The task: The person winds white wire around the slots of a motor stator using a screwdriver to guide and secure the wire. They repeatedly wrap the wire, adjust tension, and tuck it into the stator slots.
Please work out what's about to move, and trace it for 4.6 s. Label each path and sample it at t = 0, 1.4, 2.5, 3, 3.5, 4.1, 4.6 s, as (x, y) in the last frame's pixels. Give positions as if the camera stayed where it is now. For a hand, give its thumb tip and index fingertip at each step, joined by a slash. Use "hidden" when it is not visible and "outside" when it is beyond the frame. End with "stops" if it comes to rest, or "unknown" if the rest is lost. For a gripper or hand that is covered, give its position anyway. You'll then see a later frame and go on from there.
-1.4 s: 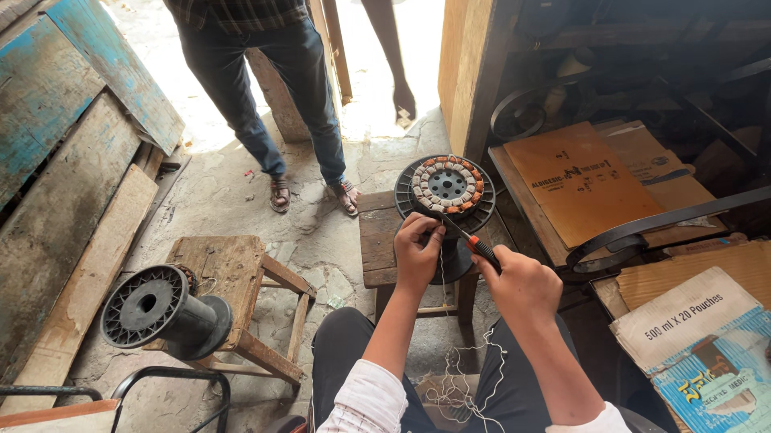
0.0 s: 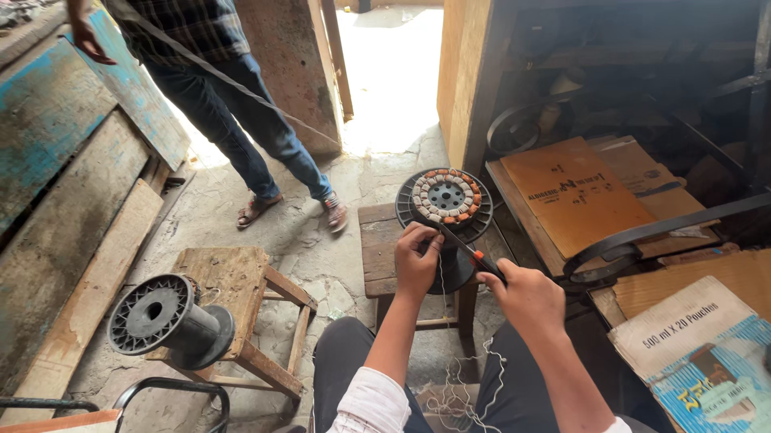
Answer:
right hand: (478, 274)/(503, 275) (480, 272)/(501, 276) (477, 271)/(495, 274) (482, 271)/(501, 275) (473, 260)/(494, 261) (487, 272)/(503, 273) (488, 260)/(482, 237)

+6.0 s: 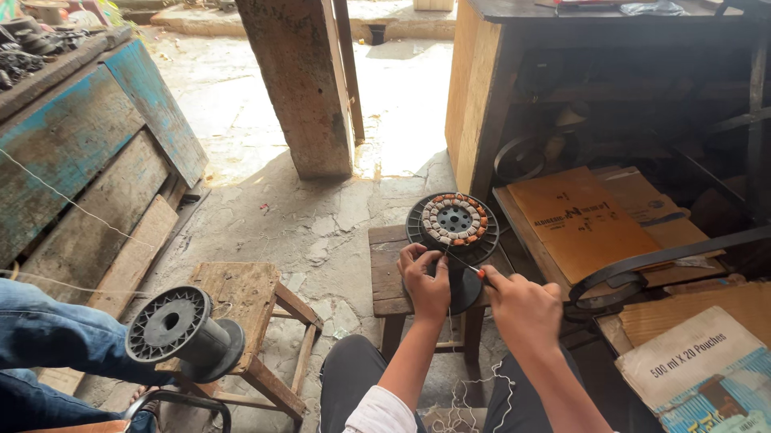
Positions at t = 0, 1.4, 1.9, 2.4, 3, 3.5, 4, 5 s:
black and orange handled tool: (481, 273) (533, 292) (528, 299) (537, 319) (495, 273) (488, 274) (480, 276) (480, 276)
long white string: (464, 401) (366, 317) (331, 341) (417, 336) (418, 401) (435, 414) (436, 423) (479, 305)
left hand: (446, 258)/(441, 257) (195, 87)/(202, 86) outside (492, 172)/(491, 172) (426, 301)/(428, 307) (467, 339)/(463, 341) (460, 329)/(456, 326) (453, 287)/(441, 295)
right hand: (486, 287)/(486, 266) (522, 308)/(532, 288) (514, 310)/(525, 292) (524, 311)/(515, 313) (466, 264)/(475, 245) (460, 243)/(463, 246) (478, 295)/(481, 282) (487, 345)/(472, 346)

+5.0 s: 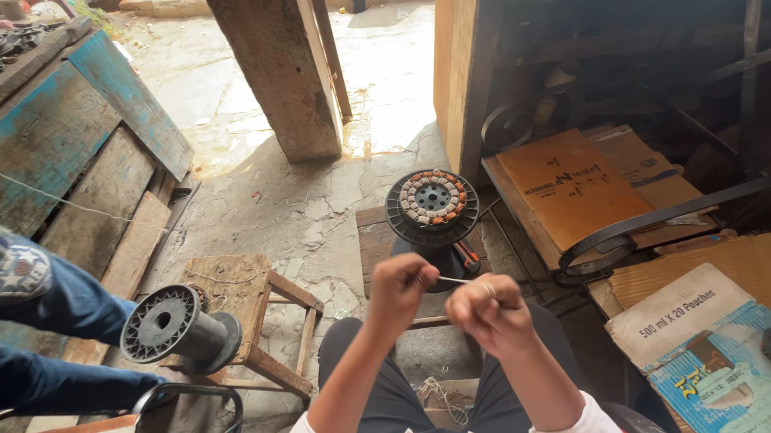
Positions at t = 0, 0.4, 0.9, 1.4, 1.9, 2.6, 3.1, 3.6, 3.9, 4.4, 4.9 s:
long white string: (464, 283) (475, 270) (458, 301) (472, 257) (491, 280) (454, 295) (479, 233) (480, 279) (483, 273) (467, 320) (470, 248)
left hand: (438, 266)/(428, 274) (435, 272)/(425, 278) (452, 281)/(444, 288) (456, 299)/(442, 303) (458, 292)/(448, 296) (450, 281)/(440, 287) (454, 281)/(441, 283) (453, 277)/(439, 281) (453, 280)/(438, 281) (455, 288)/(442, 289) (460, 296)/(443, 295)
right hand: (471, 322)/(458, 324) (480, 300)/(462, 287) (477, 327)/(448, 297) (478, 322)/(462, 279) (529, 335)/(460, 296) (495, 315)/(456, 301) (518, 293)/(459, 251) (551, 301)/(446, 298) (552, 310)/(455, 283) (488, 341)/(454, 324) (492, 324)/(468, 340)

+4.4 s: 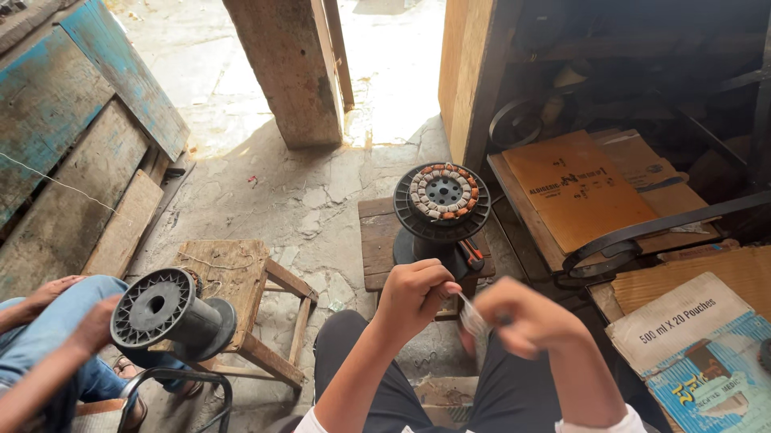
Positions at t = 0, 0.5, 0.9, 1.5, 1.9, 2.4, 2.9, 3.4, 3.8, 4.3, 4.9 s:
long white string: (472, 319) (478, 246) (469, 340) (468, 337) (494, 249) (477, 324) (458, 295) (472, 302) (460, 338) (450, 340) (409, 316)
left hand: (461, 285)/(447, 286) (465, 294)/(448, 292) (457, 287)/(443, 288) (460, 294)/(446, 294) (465, 297)/(448, 295) (463, 294)/(449, 294) (454, 285)/(442, 290) (460, 317)/(466, 297) (452, 324)/(454, 337) (440, 329)/(437, 338) (416, 333)/(404, 307)
right hand: (496, 342)/(458, 322) (499, 324)/(470, 338) (510, 321)/(457, 331) (481, 371)/(450, 338) (511, 311)/(475, 299) (545, 313)/(460, 332) (484, 302)/(461, 304) (501, 292)/(479, 320) (475, 340)/(457, 353) (482, 336)/(445, 347) (410, 327)/(392, 306)

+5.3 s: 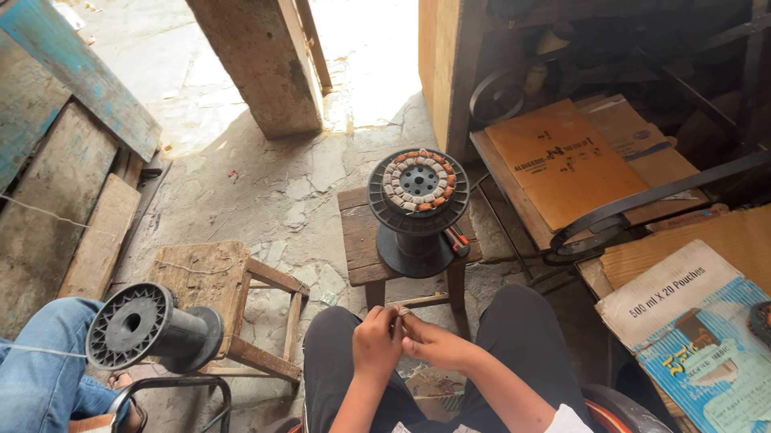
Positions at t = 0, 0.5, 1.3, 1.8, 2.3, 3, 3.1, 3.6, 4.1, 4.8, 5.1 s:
long white string: (396, 312) (394, 310) (400, 335) (381, 245) (386, 233) stops
left hand: (398, 316)/(396, 311) (389, 307)/(388, 308) (406, 334)/(405, 323) (384, 236)/(382, 229) (356, 277)/(341, 249) (396, 295)/(389, 281) (394, 285)/(391, 275) (414, 209)/(408, 214) (385, 253)/(384, 260) (424, 300)/(422, 299) (426, 301)/(424, 302)
right hand: (395, 340)/(391, 303) (402, 313)/(393, 308) (410, 365)/(392, 333) (405, 302)/(402, 289) (409, 295)/(407, 285) outside outside (422, 288)/(417, 286) (426, 279)/(422, 274) (429, 214)/(432, 210) (423, 248)/(430, 246)

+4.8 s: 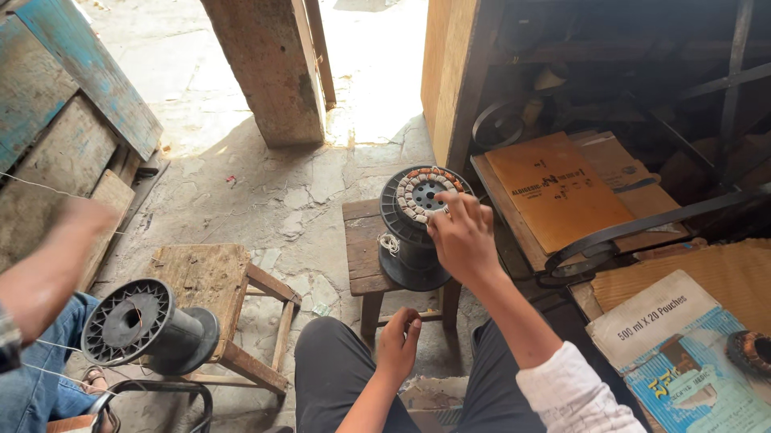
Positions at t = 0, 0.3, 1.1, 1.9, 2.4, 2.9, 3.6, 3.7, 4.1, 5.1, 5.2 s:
small yellow object: hidden hidden hidden hidden hidden hidden hidden hidden hidden (424, 298) (439, 286)
left hand: (421, 313)/(419, 313) (423, 314)/(421, 316) (414, 221)/(412, 222) (409, 227)/(408, 227) (380, 249)/(379, 246) (357, 308)/(351, 305) (352, 275)/(346, 271) (353, 242)/(346, 240) (397, 204)/(397, 189) (416, 295)/(414, 293) (424, 279)/(419, 273)
right hand: (432, 230)/(435, 226) (425, 262)/(431, 260) (409, 295)/(413, 294) (405, 295)/(407, 294) (462, 235)/(464, 232) (431, 252)/(448, 233) (438, 247)/(452, 241) (442, 245)/(454, 239) (456, 244)/(469, 238) (428, 307)/(419, 288) (438, 292)/(437, 272)

